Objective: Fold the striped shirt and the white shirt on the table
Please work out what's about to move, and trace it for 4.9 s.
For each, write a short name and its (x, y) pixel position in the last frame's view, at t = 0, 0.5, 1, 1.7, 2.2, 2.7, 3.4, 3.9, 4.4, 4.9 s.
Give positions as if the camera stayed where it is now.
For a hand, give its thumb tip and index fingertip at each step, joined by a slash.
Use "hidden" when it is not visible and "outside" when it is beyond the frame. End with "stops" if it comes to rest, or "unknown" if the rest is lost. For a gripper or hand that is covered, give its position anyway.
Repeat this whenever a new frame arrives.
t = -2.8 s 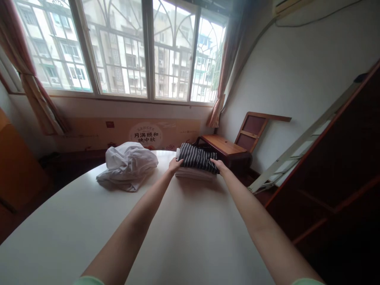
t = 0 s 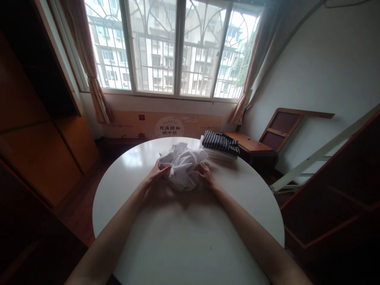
right hand: (195, 172)/(193, 168) (203, 167)/(203, 162) (178, 184)/(183, 173) (189, 173)/(191, 175) (206, 166)/(201, 168) unknown

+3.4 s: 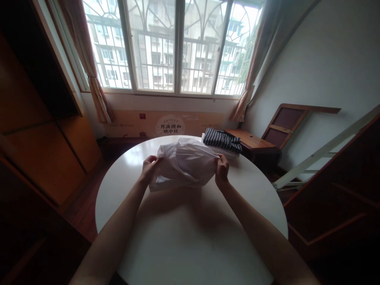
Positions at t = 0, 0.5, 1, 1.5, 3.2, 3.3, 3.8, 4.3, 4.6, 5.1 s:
white long-sleeved shirt: (183, 164) (178, 167) (177, 166) (181, 167) (175, 172) (174, 172) (167, 165) (166, 161) (179, 165) (177, 165)
left hand: (163, 158)/(158, 161) (154, 159)/(151, 160) (176, 161)/(175, 156) (183, 166)/(183, 165) unknown
right hand: (217, 158)/(214, 156) (201, 168)/(203, 174) unknown

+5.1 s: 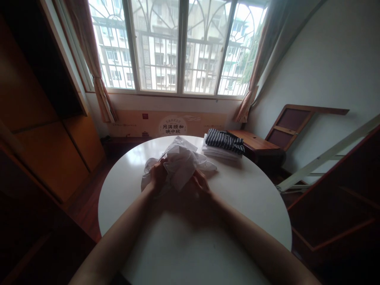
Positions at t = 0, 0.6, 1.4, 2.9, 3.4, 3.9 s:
white long-sleeved shirt: (179, 165) (181, 165) (171, 168) (173, 186) (182, 164) (187, 164)
left hand: (164, 164)/(166, 163) (168, 164)/(169, 163) (154, 153)/(156, 150) unknown
right hand: (190, 178)/(188, 177) (184, 181)/(187, 187) (191, 178)/(195, 188) (191, 173)/(190, 175) unknown

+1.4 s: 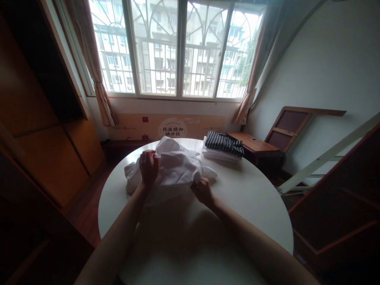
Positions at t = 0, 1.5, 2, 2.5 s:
white long-sleeved shirt: (172, 171) (174, 189) (183, 167) (187, 167)
right hand: (191, 181)/(195, 191) (192, 176)/(190, 178) unknown

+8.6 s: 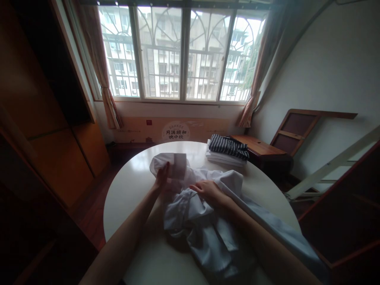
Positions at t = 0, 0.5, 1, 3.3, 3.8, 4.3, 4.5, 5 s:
white long-sleeved shirt: (202, 207) (202, 211) (199, 209) (191, 199) (192, 213) (195, 216) (195, 216) (194, 212)
left hand: (166, 162)/(169, 165) (128, 161)/(143, 156) (171, 177)/(162, 183) (148, 166)/(147, 170) unknown
right hand: (190, 186)/(198, 194) (194, 188)/(195, 194) (199, 182)/(199, 188) (234, 169)/(236, 169) (223, 186)/(222, 184) (235, 164)/(237, 163) (210, 173)/(211, 174) (193, 178)/(197, 181)

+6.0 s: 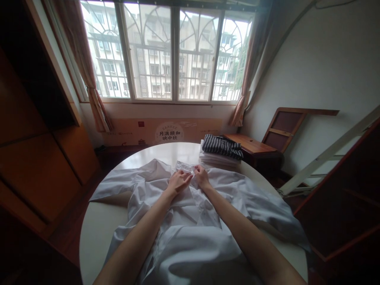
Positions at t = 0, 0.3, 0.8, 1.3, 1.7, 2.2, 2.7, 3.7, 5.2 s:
left hand: (191, 177)/(191, 177) (190, 179)/(190, 176) (183, 171)/(183, 172) (187, 172)/(185, 174) stops
right hand: (196, 170)/(193, 169) (196, 170)/(192, 169) (197, 169)/(193, 166) (190, 173)/(186, 171) (193, 169)/(189, 167) (191, 169)/(187, 168) (189, 170)/(185, 169) (188, 173)/(186, 171) (188, 173)/(187, 173)

